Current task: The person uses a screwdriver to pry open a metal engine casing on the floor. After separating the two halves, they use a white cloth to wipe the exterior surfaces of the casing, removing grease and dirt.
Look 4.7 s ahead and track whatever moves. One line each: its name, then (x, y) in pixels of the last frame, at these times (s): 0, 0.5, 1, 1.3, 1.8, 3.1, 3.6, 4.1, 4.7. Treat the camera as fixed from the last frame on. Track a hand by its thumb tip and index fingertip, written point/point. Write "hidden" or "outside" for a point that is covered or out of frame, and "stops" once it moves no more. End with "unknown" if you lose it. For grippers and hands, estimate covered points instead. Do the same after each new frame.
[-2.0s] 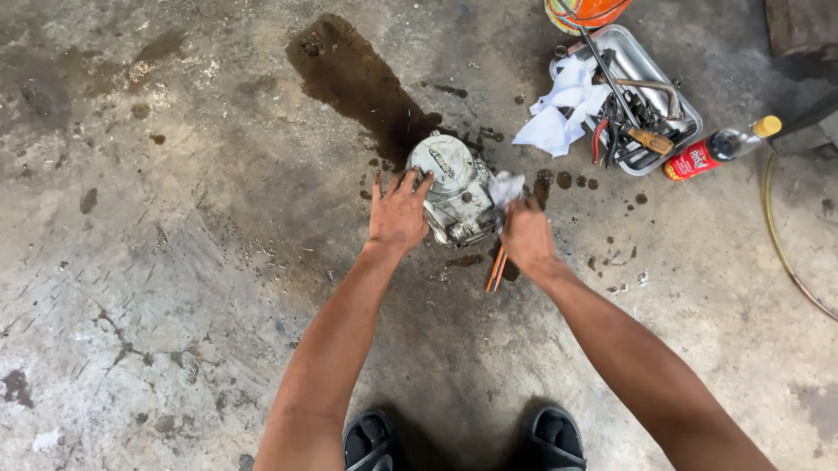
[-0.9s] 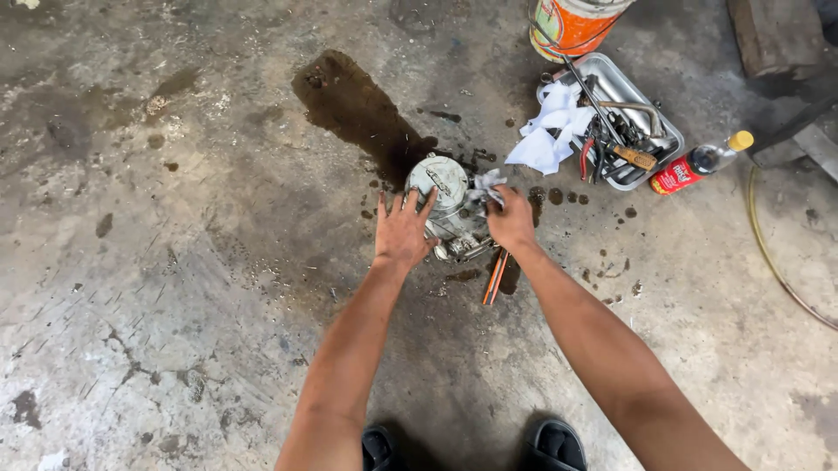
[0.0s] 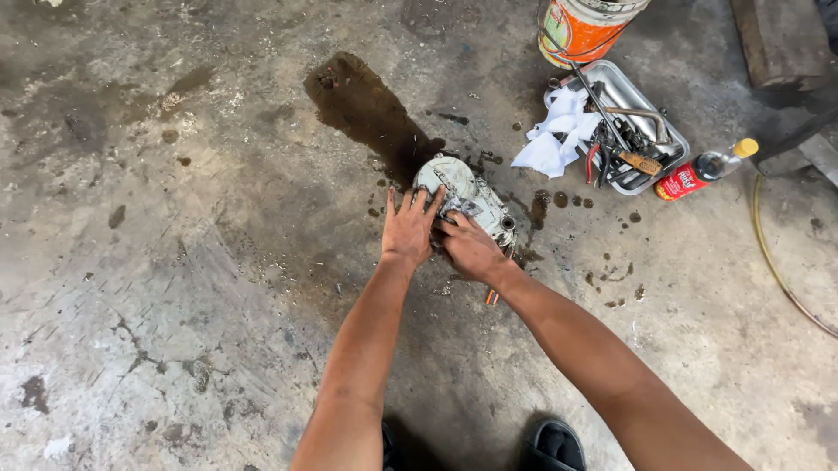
grease-stained white rag: (458, 209) (523, 220) (485, 211) (491, 210) (476, 224) (484, 222) (497, 219) (514, 214) (498, 221)
left hand: (430, 234)/(440, 189) (436, 244)/(444, 189) (440, 245)/(445, 185) (445, 247)/(448, 187) (443, 247)/(447, 186) (466, 230)/(449, 189) stops
right hand: (444, 249)/(441, 246) (512, 253)/(507, 242) (463, 253)/(465, 246) (482, 224)/(488, 211) (473, 236)/(474, 236) (477, 239)/(478, 235) (494, 237)/(491, 228) (500, 242)/(494, 233) (494, 250)/(488, 233)

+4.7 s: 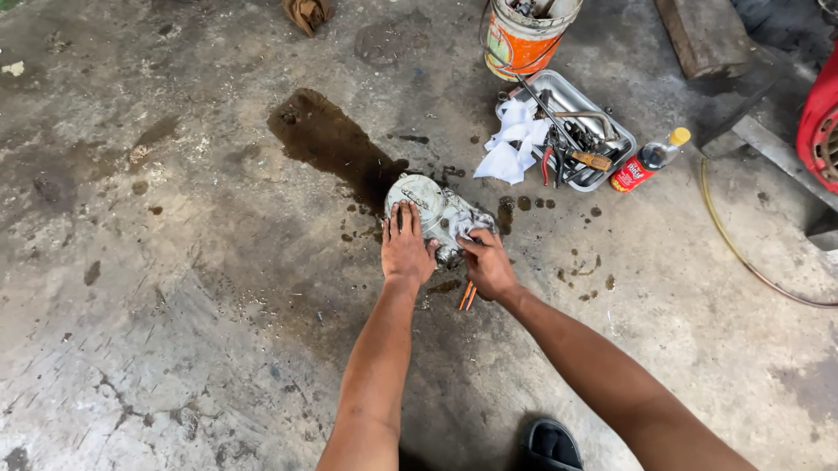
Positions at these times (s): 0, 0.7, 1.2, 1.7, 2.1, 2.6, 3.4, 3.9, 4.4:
silver metal engine casing: (431, 217) (421, 211) (428, 232) (430, 235) (429, 235) (432, 230) (432, 235) (434, 230) (431, 224)
grease-stained white rag: (465, 229) (443, 211) (448, 237) (459, 219) (437, 220) (465, 210) (466, 207) (479, 218) (468, 222)
left hand: (437, 240)/(413, 205) (453, 257)/(413, 202) (439, 272)/(416, 211) (435, 270)/(417, 210) (439, 266)/(419, 207) (439, 265)/(420, 204) (442, 266)/(423, 204) (440, 260)/(422, 212) (435, 251)/(422, 209)
right hand: (465, 257)/(457, 242) (454, 217)/(450, 212) (448, 253)/(457, 250) (461, 225)/(463, 224) (440, 233)/(435, 226) (455, 229)/(456, 220) (449, 229)/(453, 216) (480, 221)/(483, 210) (464, 252)/(456, 243)

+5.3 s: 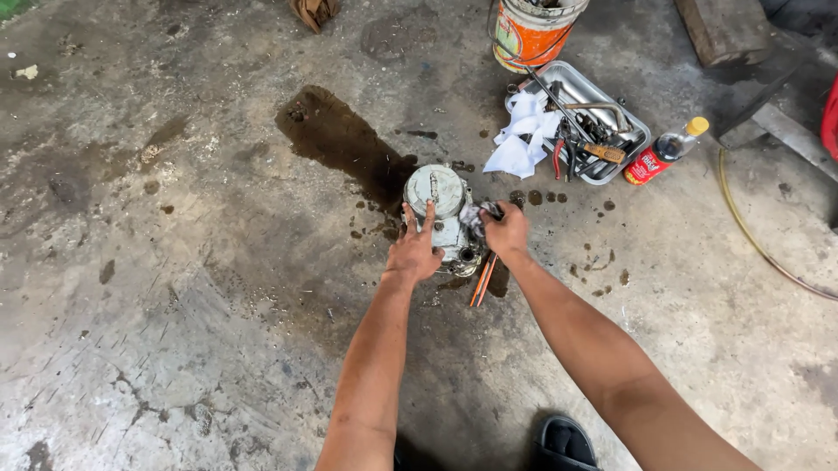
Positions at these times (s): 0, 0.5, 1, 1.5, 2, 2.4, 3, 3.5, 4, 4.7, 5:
grease-stained white rag: (475, 215) (481, 236) (473, 202) (476, 207) (483, 226) (491, 220) (494, 237) (483, 230) (463, 250) (479, 186) (477, 228)
left hand: (439, 253)/(429, 204) (436, 252)/(433, 204) (439, 255)/(433, 202) (434, 253)/(432, 202) (436, 251)/(433, 203) (436, 252)/(431, 203) (435, 252)/(434, 202) (438, 253)/(433, 197) (450, 243)/(437, 187) stops
right hand: (477, 216)/(482, 215) (478, 253)/(484, 255) (468, 216)/(471, 213) (473, 214)/(478, 221) (481, 246)/(476, 239) (492, 223)/(491, 222) (490, 244)/(494, 246) (471, 251)/(476, 245) (455, 250)/(460, 251) (477, 194)/(477, 180) (474, 238)/(470, 222)

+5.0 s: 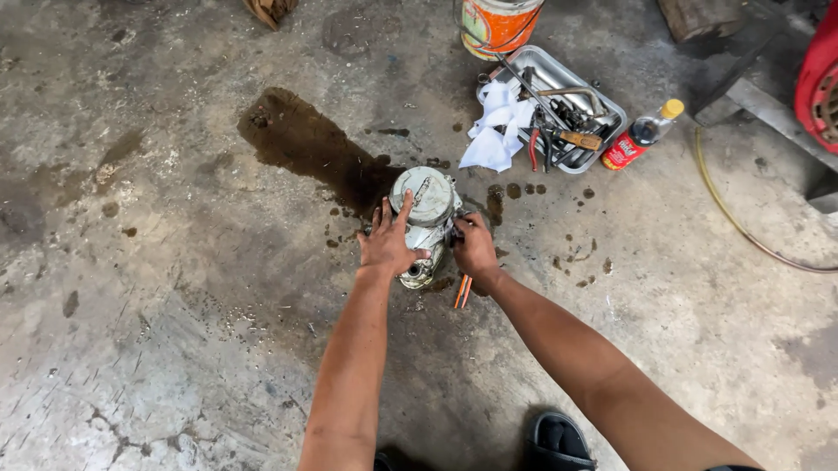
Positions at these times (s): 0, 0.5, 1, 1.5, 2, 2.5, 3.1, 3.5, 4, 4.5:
grease-stained white rag: (457, 228) (458, 221) (463, 229) (446, 233) (435, 230) (442, 228) (442, 230) (427, 231) (461, 219) (433, 232)
right hand: (455, 238)/(450, 222) (455, 233)/(452, 217) (463, 230)/(463, 229) (449, 243)/(442, 229) (437, 240)/(433, 223) (447, 239)/(444, 227) (448, 245)/(437, 232) (433, 247)/(425, 230) (454, 231)/(459, 212) (430, 240)/(440, 225)

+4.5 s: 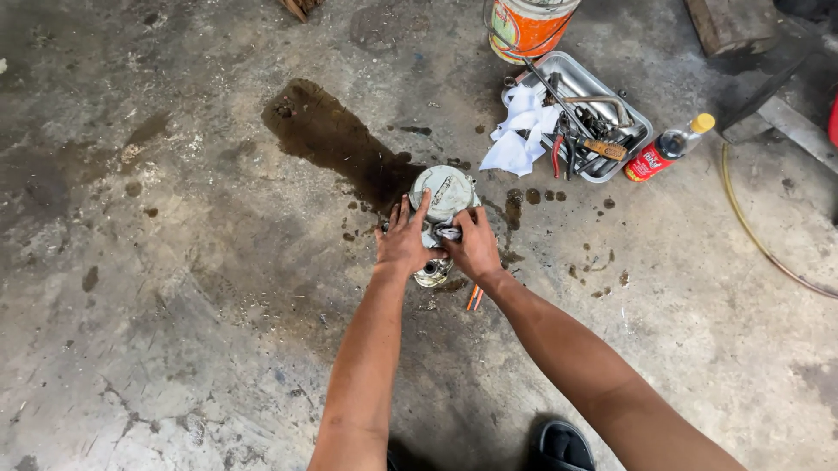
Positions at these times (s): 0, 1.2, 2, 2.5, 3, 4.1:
grease-stained white rag: (448, 233) (473, 214) (468, 245) (475, 225) (485, 201) (481, 232)
right hand: (444, 241)/(456, 226) (464, 227)/(465, 228) (464, 257)/(457, 250) (460, 243)/(457, 240) (484, 216)/(492, 191) (486, 227)/(499, 220)

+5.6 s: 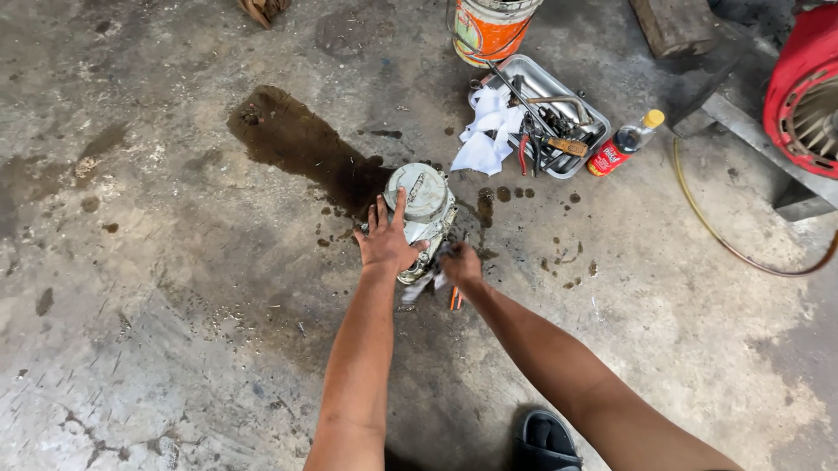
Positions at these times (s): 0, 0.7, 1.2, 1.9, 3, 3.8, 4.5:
grease-stained white rag: (429, 279) (429, 270) (444, 269) (447, 272) (447, 274) (451, 265) (441, 259)
left hand: (429, 241)/(400, 190) (432, 243)/(401, 197) (435, 261)/(390, 216) (433, 261)/(393, 215) (427, 257)/(392, 207) stops
right hand: (435, 260)/(443, 252) (451, 235)/(446, 232) (448, 228)/(450, 220) (452, 227)/(460, 216) (445, 224)/(449, 218) (465, 198)/(470, 188) (448, 180)/(446, 171)

